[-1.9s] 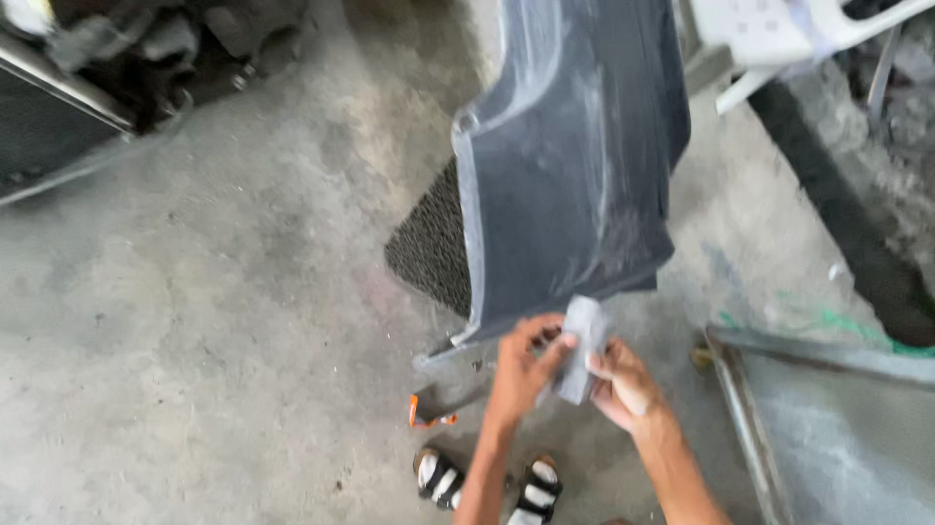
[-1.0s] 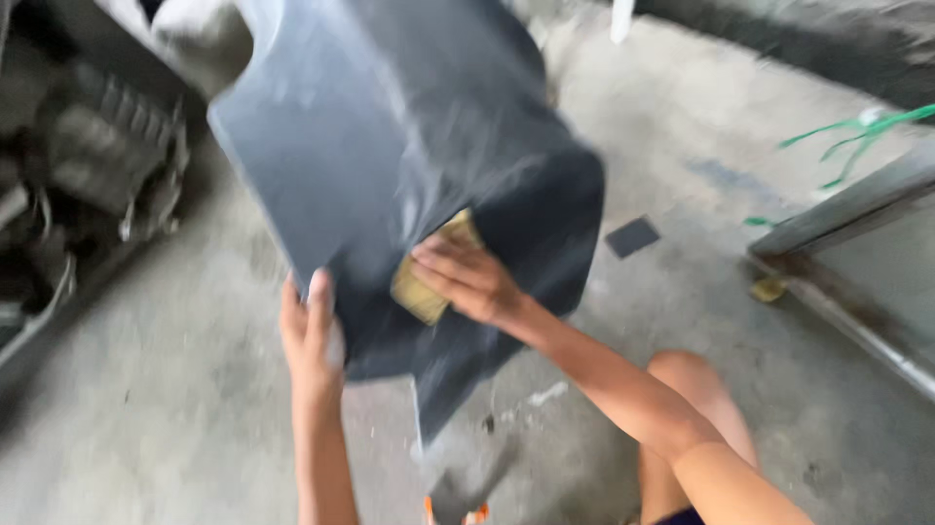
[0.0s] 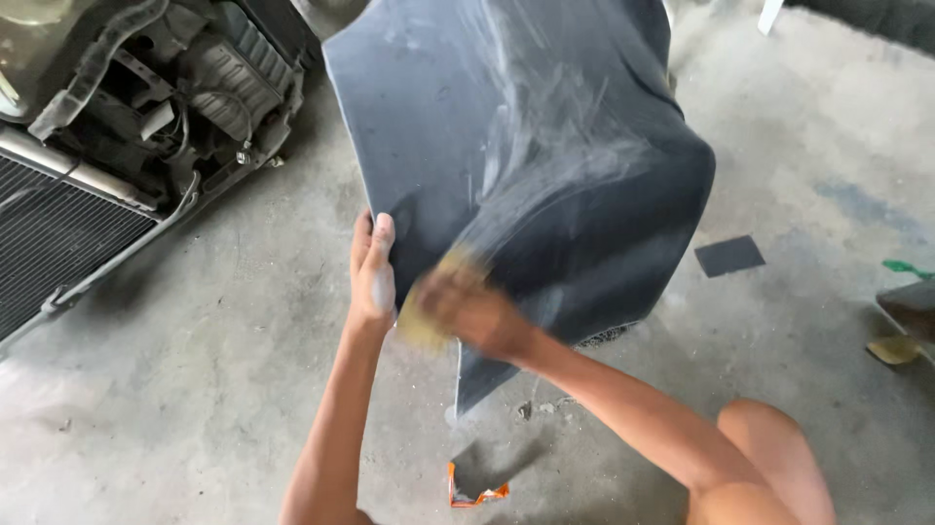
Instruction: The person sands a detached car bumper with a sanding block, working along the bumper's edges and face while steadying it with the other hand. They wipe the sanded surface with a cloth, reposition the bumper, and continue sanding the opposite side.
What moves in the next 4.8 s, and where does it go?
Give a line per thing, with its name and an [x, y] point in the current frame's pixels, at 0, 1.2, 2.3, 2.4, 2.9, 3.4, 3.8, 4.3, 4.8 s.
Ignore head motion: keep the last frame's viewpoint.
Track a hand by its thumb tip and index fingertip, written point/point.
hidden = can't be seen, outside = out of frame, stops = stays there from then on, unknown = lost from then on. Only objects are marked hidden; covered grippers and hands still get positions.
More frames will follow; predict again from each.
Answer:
grey car bumper: [519, 168] [544, 167] [514, 177] [510, 178] [497, 187] [488, 184] [489, 181] [484, 192] [480, 205]
folded yellow-backed sandpaper: [438, 302] [480, 271] [592, 207] [535, 250] [616, 187] [578, 201] [550, 238] [566, 187] [547, 171]
left hand: [382, 219]/[394, 202] [409, 207]/[438, 172] [382, 226]/[408, 216] [377, 229]/[401, 223] [367, 220]/[387, 250] [361, 232]/[385, 255] [345, 218]/[387, 210] [346, 232]/[380, 201] [351, 224]/[389, 211]
right hand: [459, 304]/[442, 286] [478, 322]/[461, 315] [538, 285]/[521, 265] [525, 295]/[507, 272] [606, 205]/[608, 173] [548, 246]/[563, 218] [530, 236]/[548, 201] [527, 221]/[548, 182] [510, 249]/[515, 224]

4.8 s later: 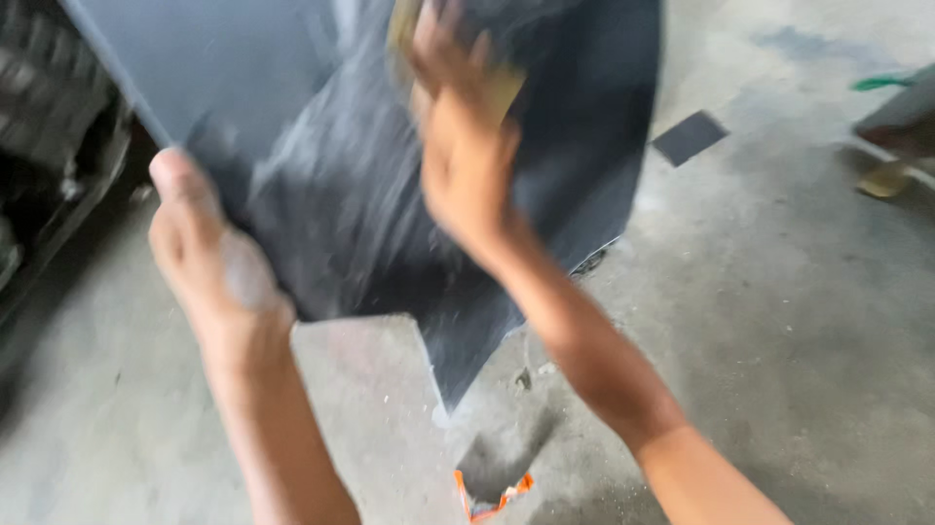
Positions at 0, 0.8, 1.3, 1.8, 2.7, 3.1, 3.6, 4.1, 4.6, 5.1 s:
grey car bumper: [380, 131] [413, 115] [440, 152] [468, 144] [425, 80] [439, 129] [420, 127] [424, 115] [417, 133] [429, 191]
folded yellow-backed sandpaper: [453, 66] [402, 203] [383, 262] [508, 86] [524, 126] [513, 207] [527, 162] [530, 124] [515, 242] [508, 303]
left hand: [168, 174]/[241, 155] [186, 145]/[256, 158] [210, 131]/[247, 97] [408, 291]/[419, 276] [409, 292]/[428, 304] [412, 294]/[412, 316] [408, 303]/[408, 325] [416, 300]/[427, 310] [409, 302]/[419, 311] [411, 302]/[418, 316]
right hand: [439, 185]/[434, 149] [394, 255]/[369, 236] [395, 295]/[379, 287] [508, 124]/[506, 91] [496, 181]/[505, 173] [485, 298]/[492, 292] [516, 186]/[524, 158] [520, 152]/[537, 128] [505, 249]/[513, 233] [488, 295]/[492, 282]

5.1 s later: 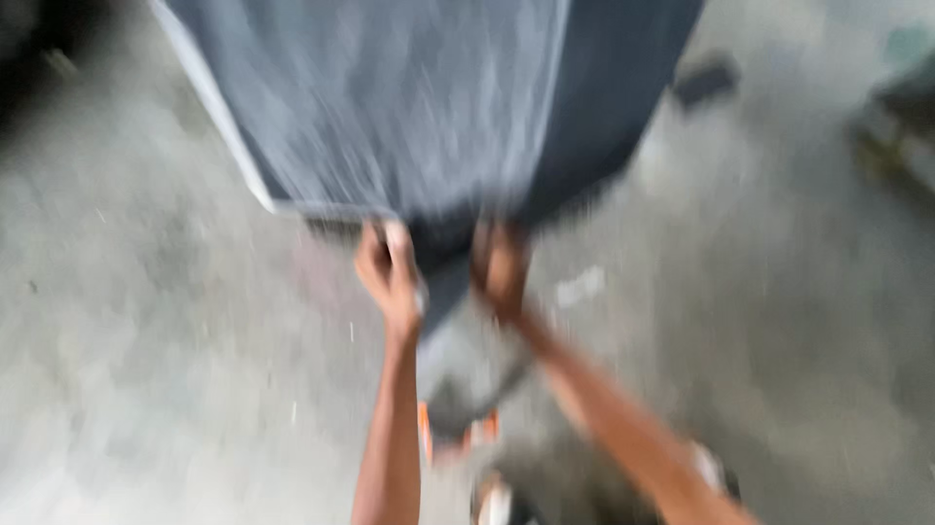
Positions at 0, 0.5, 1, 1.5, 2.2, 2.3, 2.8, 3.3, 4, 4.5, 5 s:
grey car bumper: [431, 95] [463, 48] [474, 31] [457, 40] [444, 61] [452, 97] [498, 81] [494, 103] [489, 70] [490, 129] [531, 110]
folded yellow-backed sandpaper: [497, 236] [462, 264] [448, 258] [466, 265] [480, 233] [527, 170] [432, 291] [486, 265] [494, 273] [505, 244] [467, 263]
left hand: [398, 219]/[404, 237] [402, 224]/[405, 237] [345, 210]/[406, 215] [351, 224]/[391, 214] [400, 237]/[396, 248] [408, 226]/[399, 240] [420, 259]/[424, 233] [422, 293]/[435, 285] [408, 322]/[419, 278] [417, 306]/[432, 278] [409, 290]/[435, 291]
right hand: [478, 225]/[482, 212] [434, 258]/[446, 260] [416, 257]/[433, 266] [437, 248]/[455, 262] [455, 226]/[466, 241] [481, 207]/[484, 223] [435, 277]/[446, 283] [457, 265]/[460, 267] [485, 238]/[491, 215] [478, 257]/[479, 249] [450, 272]/[453, 283]

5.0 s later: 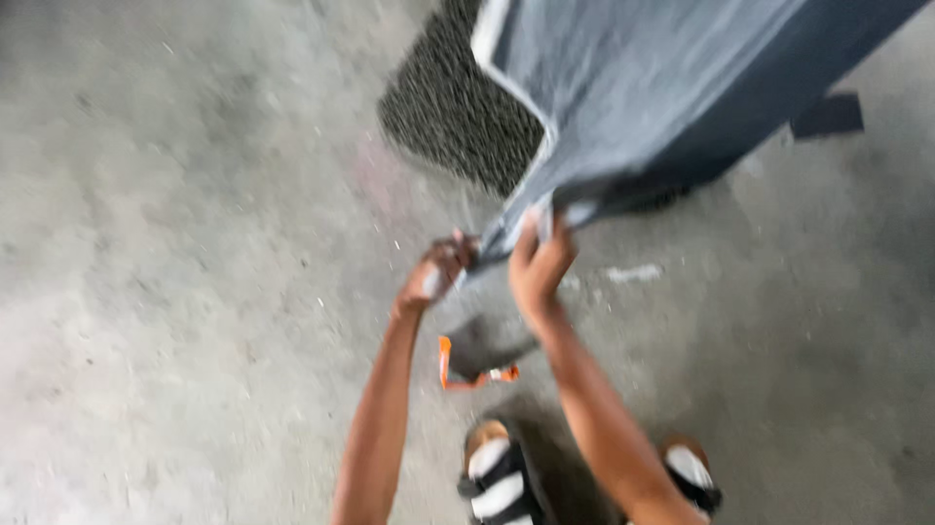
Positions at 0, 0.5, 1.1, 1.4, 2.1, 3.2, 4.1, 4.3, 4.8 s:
grey car bumper: [665, 80] [679, 45] [621, 97] [621, 74] [622, 65] [640, 80] [643, 89] [631, 117] [637, 85]
folded yellow-backed sandpaper: [542, 219] [476, 264] [531, 256] [483, 289] [483, 282] [525, 251] [476, 296] [479, 290] [473, 297]
left hand: [468, 228]/[490, 237] [458, 219]/[498, 231] [451, 242]/[485, 230] [462, 233]/[486, 227] [456, 234]/[476, 233] [456, 228]/[491, 227] [467, 244]/[495, 235] stops
right hand: [522, 222]/[520, 234] [470, 242]/[472, 235] [509, 233]/[530, 244] [492, 241]/[499, 247] [492, 236]/[504, 237] [505, 235]/[521, 209] [471, 265]/[464, 267] [465, 264]/[455, 278] [473, 275]/[463, 270]

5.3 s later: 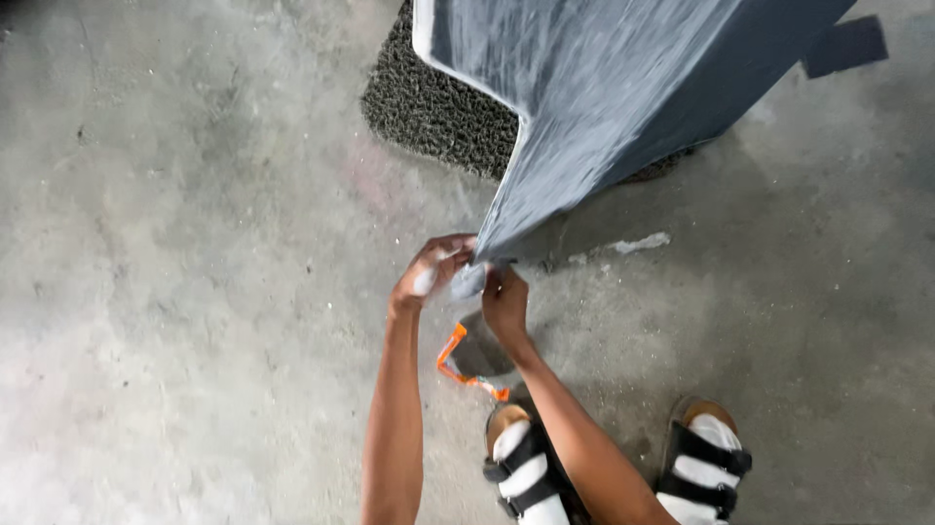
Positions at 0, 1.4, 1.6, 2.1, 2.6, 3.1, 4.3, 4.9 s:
grey car bumper: [614, 80] [605, 94] [596, 55] [576, 105] [586, 92] outside outside [576, 18]
folded yellow-backed sandpaper: [488, 273] [538, 238] [509, 259] [541, 220] [523, 206] [502, 244] [602, 162] [598, 161]
left hand: [464, 230]/[493, 223] [463, 239]/[485, 230] [466, 241]/[479, 231] [458, 236]/[471, 237] [456, 224]/[480, 230] [444, 234]/[484, 212] [454, 241]/[486, 222] [445, 240]/[477, 215]
right hand: [485, 245]/[486, 253] [521, 221]/[515, 234] [509, 221]/[509, 222] [521, 204]/[525, 200] [497, 195]/[507, 186] [470, 236]/[482, 219] [581, 165]/[583, 163] [572, 183]/[587, 173]

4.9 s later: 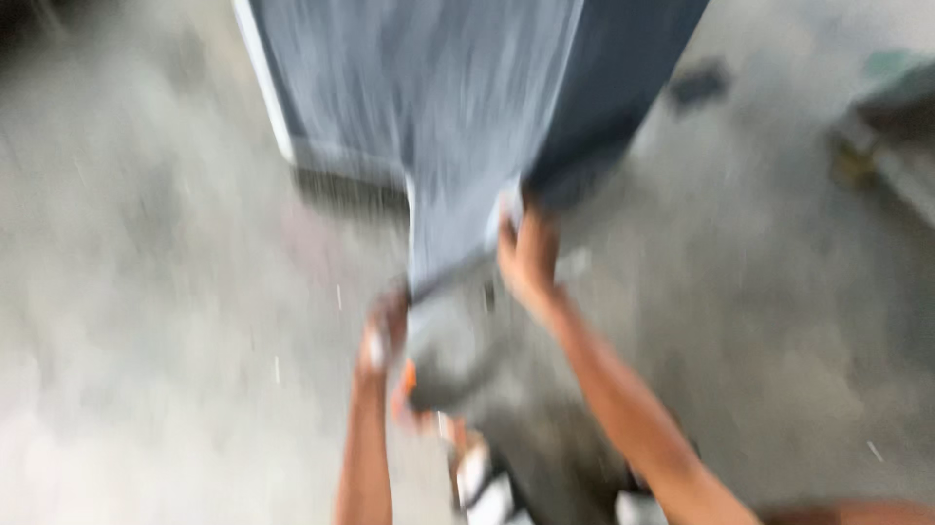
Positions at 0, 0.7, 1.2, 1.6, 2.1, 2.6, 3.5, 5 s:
grey car bumper: [467, 95] [435, 99] [427, 105] [426, 111] [439, 101] [421, 67] outside outside
folded yellow-backed sandpaper: [508, 207] [482, 266] [465, 283] [456, 289] [470, 285] [544, 46] [467, 128] outside
left hand: [382, 293]/[412, 266] [385, 308]/[416, 288] [383, 300]/[407, 278] [387, 305]/[409, 292] [383, 305]/[410, 284] [387, 298]/[413, 295] [416, 244]/[428, 259] [436, 231]/[441, 244]
right hand: [489, 228]/[501, 218] [462, 271]/[468, 284] [459, 270]/[467, 263] [461, 269]/[469, 255] [468, 246]/[474, 243] [533, 54]/[547, 35] [449, 100]/[432, 82] [389, 94]/[355, 77]

